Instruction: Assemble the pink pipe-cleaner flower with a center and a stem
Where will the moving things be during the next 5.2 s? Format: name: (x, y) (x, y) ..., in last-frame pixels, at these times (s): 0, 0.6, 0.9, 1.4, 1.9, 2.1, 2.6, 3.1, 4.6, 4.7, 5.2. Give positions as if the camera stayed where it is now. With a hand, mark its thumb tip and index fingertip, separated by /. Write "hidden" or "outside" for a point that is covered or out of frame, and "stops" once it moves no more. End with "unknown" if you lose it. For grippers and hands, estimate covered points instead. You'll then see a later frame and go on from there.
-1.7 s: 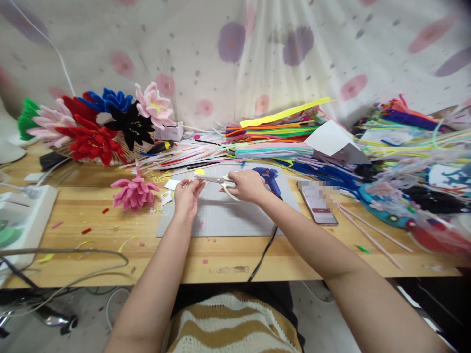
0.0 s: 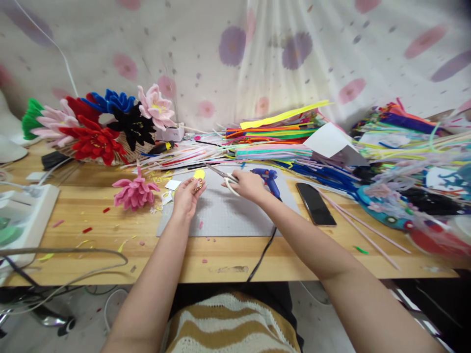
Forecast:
small white paper disc: (198, 182) (193, 186) (192, 183) (211, 187) (209, 191) (202, 187) (203, 184) (204, 183) (203, 180) stops
left hand: (198, 180)/(194, 179) (190, 182)/(191, 182) (193, 183)/(190, 179) (208, 181)/(206, 175) (210, 189)/(202, 185) (203, 187)/(193, 186) (203, 185)/(194, 184) stops
right hand: (222, 183)/(233, 181) (225, 185)/(234, 182) (225, 185)/(234, 183) (207, 187)/(218, 180) (212, 187)/(219, 182) (220, 189)/(228, 185) (226, 191)/(234, 185) (227, 190)/(236, 185) stops

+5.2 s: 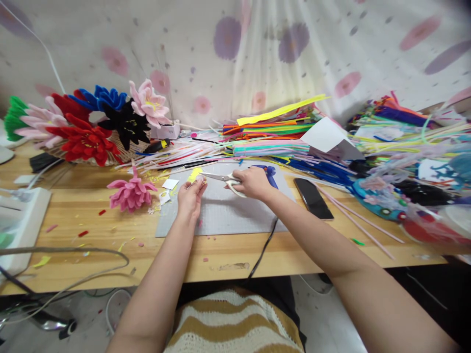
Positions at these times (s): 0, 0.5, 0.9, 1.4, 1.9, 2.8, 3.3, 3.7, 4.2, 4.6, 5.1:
white-handled scissors: (227, 180) (226, 182) (226, 181) (225, 180) (227, 178) (231, 180) (234, 178) (241, 179) (230, 185) stops
small white paper disc: (202, 177) (201, 179) (202, 179) (202, 178) (202, 178) (204, 183) (207, 183) (205, 186) (187, 182) (181, 176) (180, 177)
left hand: (201, 180)/(192, 183) (201, 180)/(193, 182) (202, 180)/(195, 183) (202, 180)/(195, 183) (203, 179)/(195, 182) (203, 182)/(192, 184) (205, 182)/(192, 183) (204, 184)/(190, 185) (187, 179)/(179, 176) (180, 175)/(175, 171) (178, 177)/(173, 173)
right hand: (227, 185)/(236, 180) (226, 186)/(234, 180) (226, 186)/(234, 180) (226, 186)/(234, 179) (226, 182)/(236, 178) (233, 183)/(239, 178) (233, 180)/(238, 173) (237, 182)/(240, 176) (219, 170)/(212, 167) (213, 165)/(207, 162) (208, 171)/(203, 161)

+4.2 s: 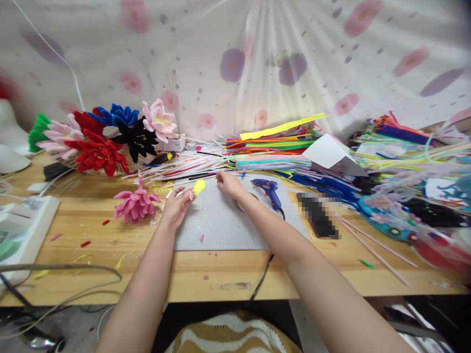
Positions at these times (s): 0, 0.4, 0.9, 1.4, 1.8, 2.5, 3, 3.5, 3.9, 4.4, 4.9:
small white paper disc: (191, 194) (186, 188) (184, 189) (183, 188) (183, 189) (183, 190) (185, 191) (187, 191) (187, 192) (194, 193) (213, 201)
left hand: (190, 191)/(183, 188) (184, 187)/(180, 183) (182, 189)/(178, 185) (181, 188)/(177, 184) (183, 188)/(178, 185) (182, 188)/(176, 186) (184, 190)/(179, 187) (185, 190)/(180, 187) (184, 191)/(179, 188) (193, 192)/(187, 189) (211, 198)/(205, 197)
right hand: (222, 183)/(216, 179) (217, 178)/(211, 174) (211, 183)/(207, 173) (209, 174)/(201, 167) (211, 174)/(203, 167) (207, 195)/(198, 192) (208, 182)/(204, 173) (210, 182)/(206, 175) (213, 173)/(210, 167) (232, 181)/(231, 179) (248, 202)/(250, 199)

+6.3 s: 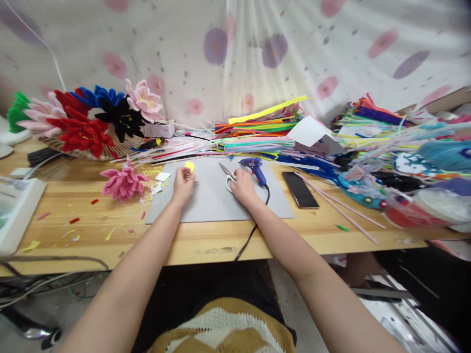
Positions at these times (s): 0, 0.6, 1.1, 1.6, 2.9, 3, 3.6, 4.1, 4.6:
white-handled scissors: (230, 176) (237, 161) stops
blue hot glue gun: (255, 167) (254, 163) (256, 163) (233, 164) (216, 164) (217, 164) (217, 166) (228, 163) (227, 169)
small white paper disc: (199, 177) (189, 178) (193, 177) (195, 177) (200, 178) (201, 179) (203, 178) (197, 175) (195, 177)
left hand: (196, 175)/(189, 171) (187, 180)/(184, 174) (193, 179)/(186, 171) (192, 180)/(188, 171) (199, 177)/(190, 169) (199, 176)/(192, 170) (204, 180)/(199, 171) (198, 178)/(191, 169) (197, 179)/(190, 167)
right hand: (235, 181)/(234, 176) (244, 173)/(248, 177) (250, 167)/(255, 168) (223, 165)/(225, 165) (201, 178)/(208, 173) (202, 177)/(209, 173) (204, 178)/(208, 175) (217, 168)/(220, 174) (219, 175)/(227, 183)

